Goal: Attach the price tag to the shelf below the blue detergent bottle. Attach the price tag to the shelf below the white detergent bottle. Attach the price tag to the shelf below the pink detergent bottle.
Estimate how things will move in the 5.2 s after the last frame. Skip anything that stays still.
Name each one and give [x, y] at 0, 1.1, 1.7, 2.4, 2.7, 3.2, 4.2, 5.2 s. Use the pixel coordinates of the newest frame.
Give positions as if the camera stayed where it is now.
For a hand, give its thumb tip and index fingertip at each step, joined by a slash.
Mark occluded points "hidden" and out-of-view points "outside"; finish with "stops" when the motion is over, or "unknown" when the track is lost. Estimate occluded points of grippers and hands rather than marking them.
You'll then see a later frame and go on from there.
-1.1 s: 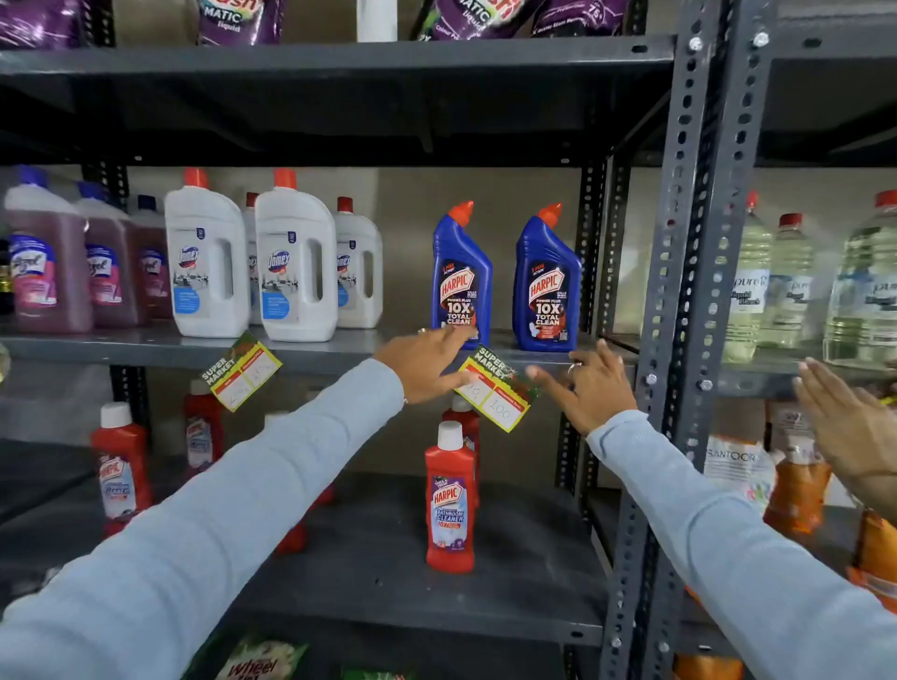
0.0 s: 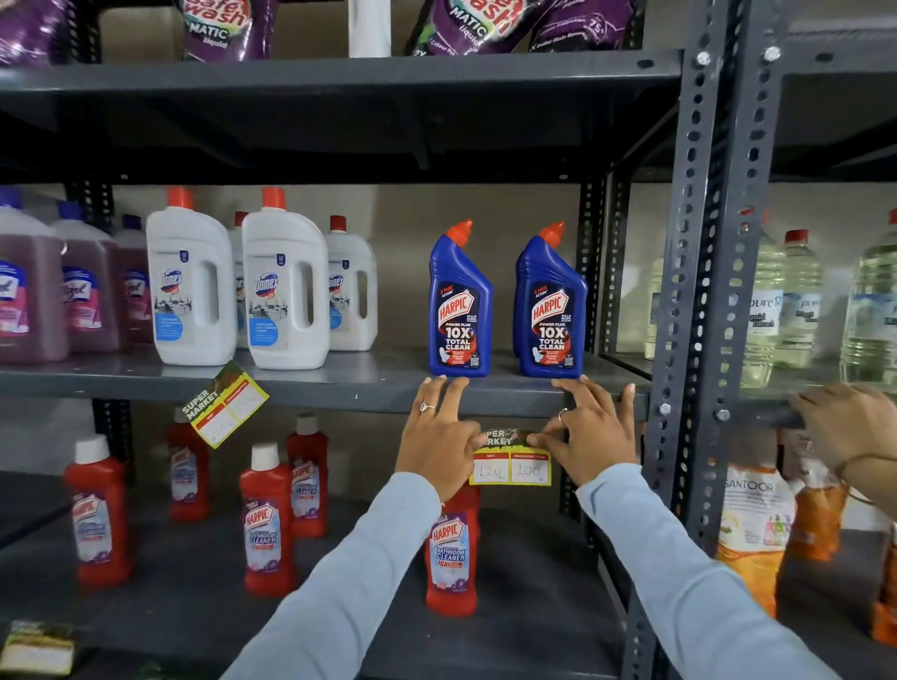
yellow supermarket price tag: [510, 460] [510, 423] [501, 423] [501, 423] [501, 423] [501, 423] hidden hidden
yellow supermarket price tag: [224, 405] [224, 405] [224, 405] [234, 412] [219, 441] [212, 412] [201, 409] [201, 409]
left hand: [483, 432]/[475, 433] [480, 395]/[454, 404] [263, 402]/[256, 375] [188, 398]/[193, 402] [181, 419]/[189, 416] [177, 380]/[180, 382] outside outside
right hand: [529, 436]/[540, 434] [541, 397]/[557, 388] [293, 382]/[303, 357] [208, 375]/[225, 380] [214, 422]/[222, 419] [218, 387]/[230, 384] outside/[4, 404] outside

